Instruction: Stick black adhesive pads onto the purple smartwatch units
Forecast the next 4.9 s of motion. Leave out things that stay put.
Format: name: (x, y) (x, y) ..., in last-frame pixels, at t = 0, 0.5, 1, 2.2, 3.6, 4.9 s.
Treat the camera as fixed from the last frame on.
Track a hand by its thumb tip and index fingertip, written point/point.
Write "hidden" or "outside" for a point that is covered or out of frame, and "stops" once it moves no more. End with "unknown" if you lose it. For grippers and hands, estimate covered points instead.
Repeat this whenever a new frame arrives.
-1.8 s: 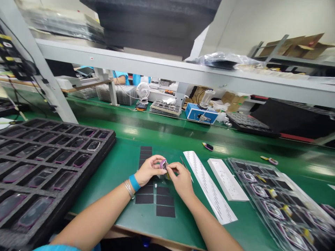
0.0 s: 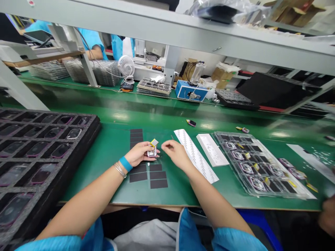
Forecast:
purple smartwatch unit: (152, 151) (154, 158) (154, 159) (151, 153) (151, 153) (151, 146)
left hand: (157, 149)/(155, 148) (159, 154)/(158, 153) (159, 155)/(158, 153) (157, 148)/(155, 147) (157, 148)/(156, 146) (153, 144)/(156, 141)
right hand: (162, 150)/(160, 149) (162, 166)/(160, 167) (163, 166)/(161, 169) (155, 152)/(156, 150) (155, 152)/(159, 144) (155, 150)/(149, 149)

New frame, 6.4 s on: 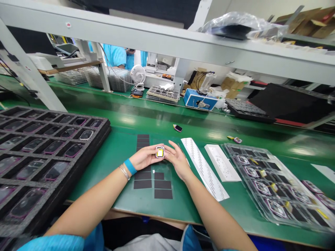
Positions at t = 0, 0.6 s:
purple smartwatch unit: (160, 152) (154, 149)
left hand: (161, 151)/(164, 145) (157, 154)/(158, 138)
right hand: (165, 153)/(168, 142) (170, 148)/(172, 144)

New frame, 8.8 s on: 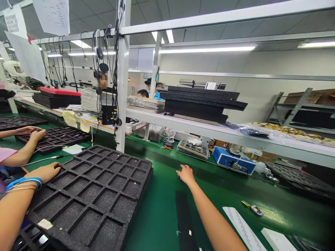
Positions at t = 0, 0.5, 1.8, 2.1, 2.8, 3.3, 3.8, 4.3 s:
purple smartwatch unit: (181, 177) (179, 176) (203, 215) (204, 216) (200, 212) (201, 213) stops
black foam compartment tray: (96, 194) (94, 195) (156, 194) stops
right hand: (177, 172)/(180, 166) (177, 176)/(178, 174) (206, 215)/(201, 208) (206, 213)/(199, 209) (201, 219)/(199, 218) (203, 219)/(202, 220) (228, 215)/(226, 216) (283, 237)/(280, 236)

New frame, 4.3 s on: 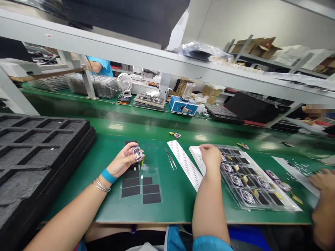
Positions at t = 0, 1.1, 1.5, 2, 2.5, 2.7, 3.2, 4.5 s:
purple smartwatch unit: (138, 153) (140, 154) (141, 155) (140, 153) (140, 155) (144, 162) (141, 163) (144, 169)
black adhesive pad: hidden (147, 181) (147, 181) (147, 181) (147, 181) (147, 181) (147, 181) (158, 170)
left hand: (138, 155)/(137, 146) (142, 159)/(140, 147) (142, 160)/(140, 148) (142, 156)/(139, 147) (140, 156)/(141, 148) (145, 161)/(146, 155) (145, 160)/(145, 158) (149, 164)/(148, 161)
right hand: (197, 147)/(196, 147) (147, 156)/(145, 158) (147, 156)/(145, 158) (145, 156)/(145, 156) (149, 155)/(148, 149) (148, 156)/(145, 151) (152, 163)/(149, 164) (160, 167)/(161, 169)

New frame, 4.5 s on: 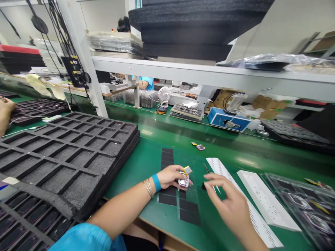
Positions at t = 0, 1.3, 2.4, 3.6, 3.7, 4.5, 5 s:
purple smartwatch unit: (184, 181) (180, 174) (181, 169) (183, 174) (183, 173) (159, 147) (157, 149)
left hand: (190, 177)/(186, 173) (186, 172)/(184, 170) (186, 171)/(186, 166) (190, 177)/(190, 175) (190, 176)/(190, 175) (164, 151)/(160, 140) (160, 152)/(154, 142)
right hand: (206, 184)/(206, 186) (183, 173)/(186, 165) (182, 174)/(183, 163) (183, 177)/(179, 167) (182, 177)/(178, 167) (198, 163)/(198, 160) (195, 165)/(194, 161)

